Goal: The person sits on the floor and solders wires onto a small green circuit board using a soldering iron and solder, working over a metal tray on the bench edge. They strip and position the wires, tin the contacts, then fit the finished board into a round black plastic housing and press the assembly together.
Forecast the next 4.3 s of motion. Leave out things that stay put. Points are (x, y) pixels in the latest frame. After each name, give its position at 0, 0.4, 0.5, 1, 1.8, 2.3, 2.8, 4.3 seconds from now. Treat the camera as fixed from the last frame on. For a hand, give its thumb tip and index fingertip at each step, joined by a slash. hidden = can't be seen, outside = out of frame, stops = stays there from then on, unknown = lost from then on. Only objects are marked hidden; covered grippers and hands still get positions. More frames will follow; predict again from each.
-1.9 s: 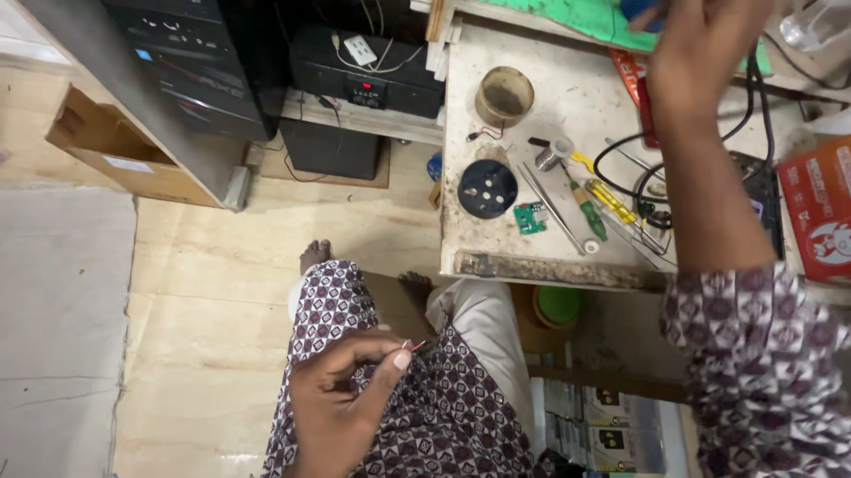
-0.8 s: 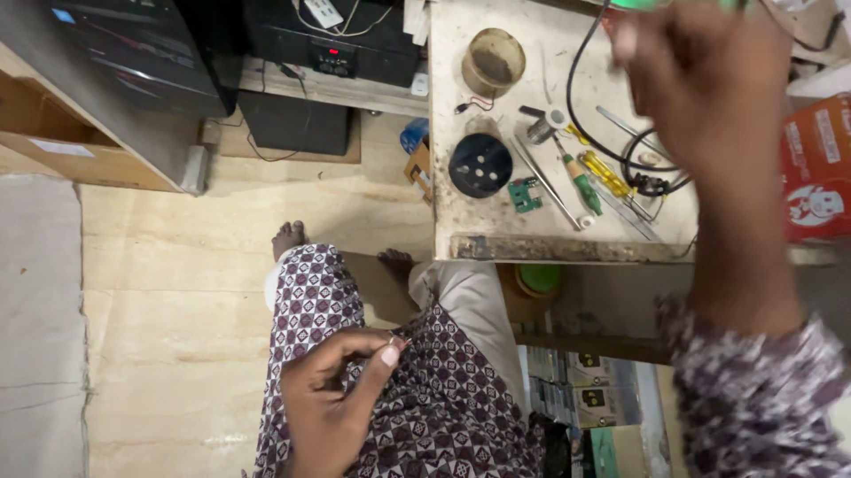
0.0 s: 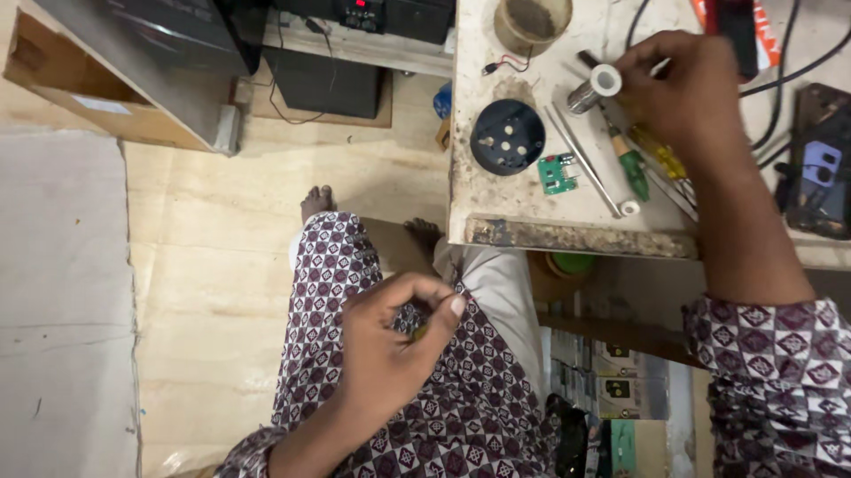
red and white wire with yellow connector: (436, 316) (461, 275) (458, 271) (464, 272) (464, 281) (464, 278) (464, 278) (439, 295)
yellow-handled wire stripper: (622, 82) (722, 84) (756, 141) (544, 297) (513, 301) stops
left hand: (455, 305)/(455, 307) (465, 277)/(462, 278) (465, 273)/(458, 274) (461, 278)/(450, 282) (463, 286)/(450, 288) (461, 281)/(449, 286) (461, 284)/(449, 286) (452, 286)/(440, 281)
right hand: (617, 69)/(617, 70) (746, 67)/(724, 64) (785, 116)/(741, 118) (522, 274)/(529, 271) (486, 277)/(500, 277) (484, 279)/(501, 280) (482, 277)/(493, 271) (486, 285)/(498, 281)

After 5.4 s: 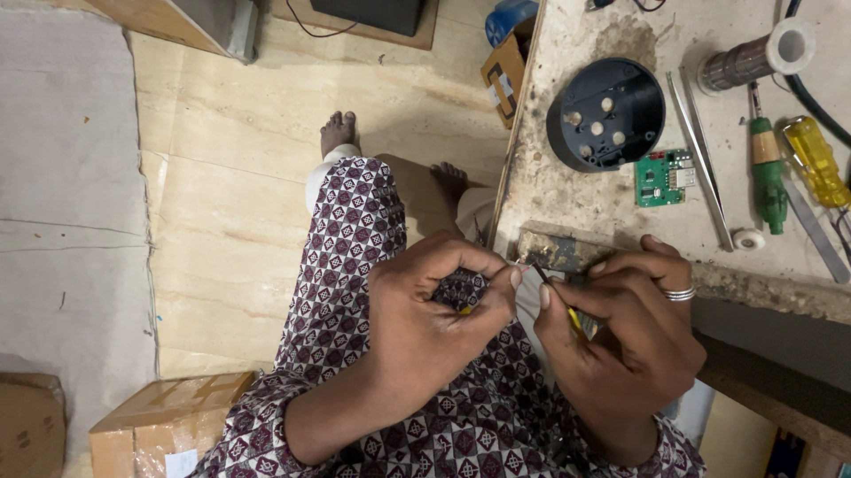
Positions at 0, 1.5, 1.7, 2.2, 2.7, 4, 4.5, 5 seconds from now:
red and white wire with yellow connector: (495, 287) (469, 270) (421, 274) (411, 278) (419, 297) (514, 332) (491, 321) (482, 319)
yellow-handled wire stripper: (570, 313) (583, 318) (586, 329) (571, 314) (575, 349) (797, 171) stops
left hand: (511, 277)/(499, 272) (457, 278)/(459, 278) (413, 280)/(415, 279) (406, 286)/(406, 284) (416, 292)/(423, 291) (510, 348)/(503, 338) (481, 332)/(479, 321) (472, 334)/(469, 320)
right hand: (539, 282)/(558, 279) (558, 281)/(569, 288) (555, 282)/(568, 285) (550, 275)/(558, 283) (592, 302)/(599, 299) (527, 342)/(530, 335) (661, 192)/(703, 167) (635, 174)/(692, 146)

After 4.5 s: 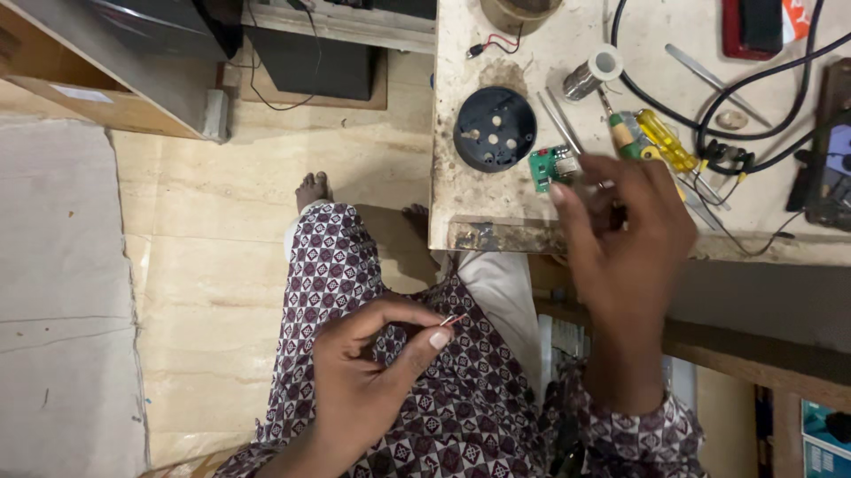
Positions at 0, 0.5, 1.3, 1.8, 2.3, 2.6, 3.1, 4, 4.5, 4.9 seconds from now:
red and white wire with yellow connector: (447, 323) (438, 322) (436, 308) (504, 310) (542, 335) (567, 352) (577, 283) (467, 224) (440, 252) (411, 282)
small green circuit board: (552, 167) (551, 169) (524, 180) stops
round black plastic housing: (495, 129) (495, 129) (495, 129) (495, 129) (479, 121) (480, 118) (440, 305) (313, 386) (283, 378) (248, 388)
left hand: (440, 334)/(436, 324) (432, 337)/(427, 324) (431, 326)/(425, 315) (485, 309)/(483, 294) (496, 166)/(438, 73) (491, 165)/(457, 65) (429, 352)/(439, 248) (323, 364)/(322, 333) (291, 359)/(290, 334) (262, 359)/(260, 330)
right hand: (558, 191)/(583, 168) (539, 182)/(572, 153) (541, 206)/(569, 168) (524, 316)/(537, 297) (542, 399)/(562, 406) (559, 360)/(587, 361) (597, 289)/(610, 272) (447, 211)/(452, 189) unknown

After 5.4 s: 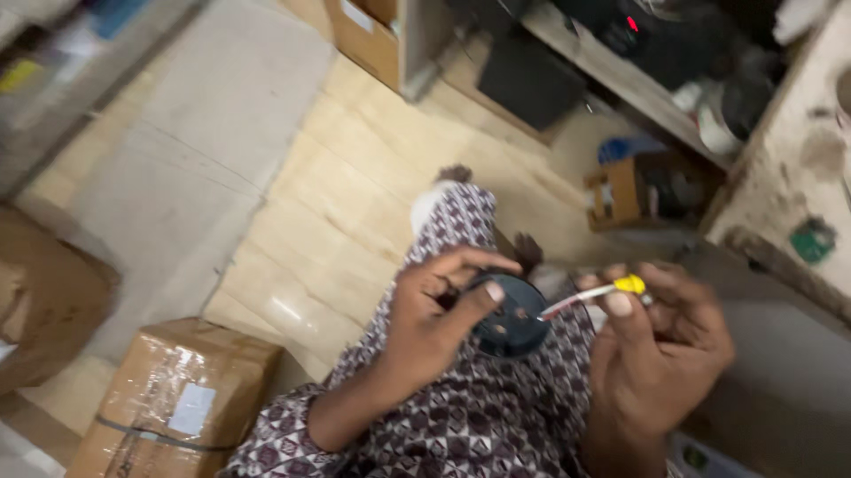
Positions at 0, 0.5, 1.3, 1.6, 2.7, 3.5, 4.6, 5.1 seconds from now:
red and white wire with yellow connector: (594, 292) (602, 308) (552, 350) (546, 360) (537, 352) (561, 396) (562, 412) (566, 417)
round black plastic housing: (507, 316) (500, 329) (476, 338) (482, 338) (522, 335) (529, 389) (528, 404) (532, 405)
left hand: (499, 289)/(512, 272) (497, 301)/(510, 283) (468, 310)/(510, 308) (475, 310)/(514, 302) (526, 302)/(537, 295) (521, 357)/(539, 365) (533, 414)/(536, 381) (530, 431)/(543, 390)
right hand: (621, 297)/(644, 284) (627, 311)/(654, 304) (567, 349)/(597, 338) (555, 360)/(581, 352) (569, 341)/(571, 329) (571, 404)/(589, 400) (528, 425)/(568, 412) (538, 434)/(585, 424)

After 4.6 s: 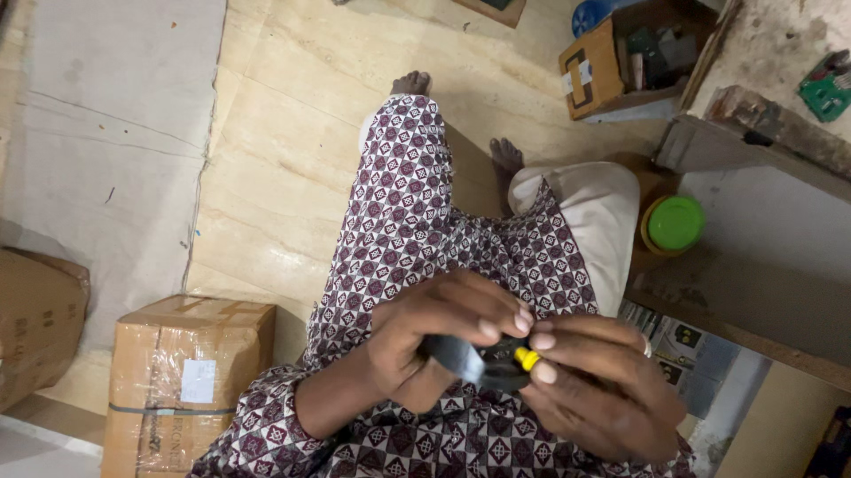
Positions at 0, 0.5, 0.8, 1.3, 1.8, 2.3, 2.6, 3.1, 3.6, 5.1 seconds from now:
red and white wire with yellow connector: (524, 357) (530, 361) (534, 349) (534, 357) (524, 363) (522, 352) (525, 350) (529, 343) (523, 325) (539, 361)
round black plastic housing: (481, 360) (487, 357) (489, 341) (494, 353) (486, 360) (488, 351) (487, 350) (491, 341) (487, 324) (508, 358)
left hand: (491, 367)/(490, 331) (493, 381)/(497, 340) (505, 350)/(497, 322) (501, 351)/(504, 331) (492, 380)/(497, 344) (508, 354)/(493, 344) (512, 356)/(496, 341) (508, 340)/(497, 328) (506, 327)/(491, 315) (525, 354)/(509, 341)
right hand: (492, 372)/(529, 358) (504, 380)/(552, 364) (510, 380)/(564, 342) (542, 364)/(552, 339) (528, 370)/(543, 353) (535, 355)/(547, 350) (540, 356)/(546, 349) (543, 342)/(540, 337) (537, 324)/(545, 314) (551, 361)/(539, 351)

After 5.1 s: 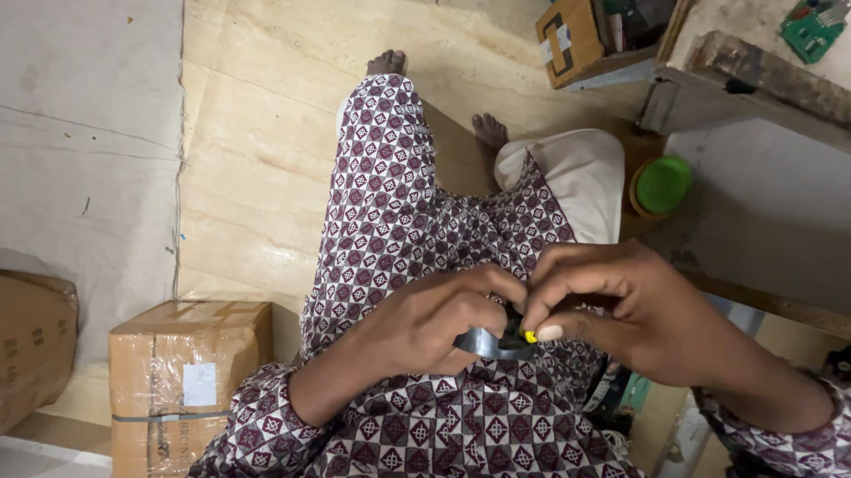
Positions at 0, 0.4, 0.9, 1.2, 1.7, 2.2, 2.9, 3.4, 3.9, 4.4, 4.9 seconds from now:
red and white wire with yellow connector: (529, 337) (520, 336) (520, 329) (509, 314) (439, 259) (418, 240) (411, 227) (425, 220) (462, 234) (472, 235) (475, 232)
round black plastic housing: (497, 337) (483, 333) (486, 331) (477, 322) (423, 262) (396, 241) (409, 221) (420, 218) (457, 228) (467, 229) (470, 228)
left hand: (515, 331)/(497, 321) (522, 367)/(486, 323) (526, 360)/(487, 323) (516, 343)/(482, 309) (461, 291)/(435, 244) (429, 236)/(417, 219) (406, 175)/(424, 192) (406, 173)/(433, 182) (441, 197)/(466, 208) (451, 200)/(476, 213) (451, 200)/(478, 209)
right hand: (540, 337)/(528, 328) (535, 335)/(516, 326) (533, 333)/(524, 321) (520, 317)/(509, 280) (446, 262)/(430, 242) (413, 235)/(405, 234) (409, 193)/(408, 188) (424, 197)/(420, 177) (475, 226)/(475, 200) (486, 226)/(487, 199) (487, 220)/(489, 193)

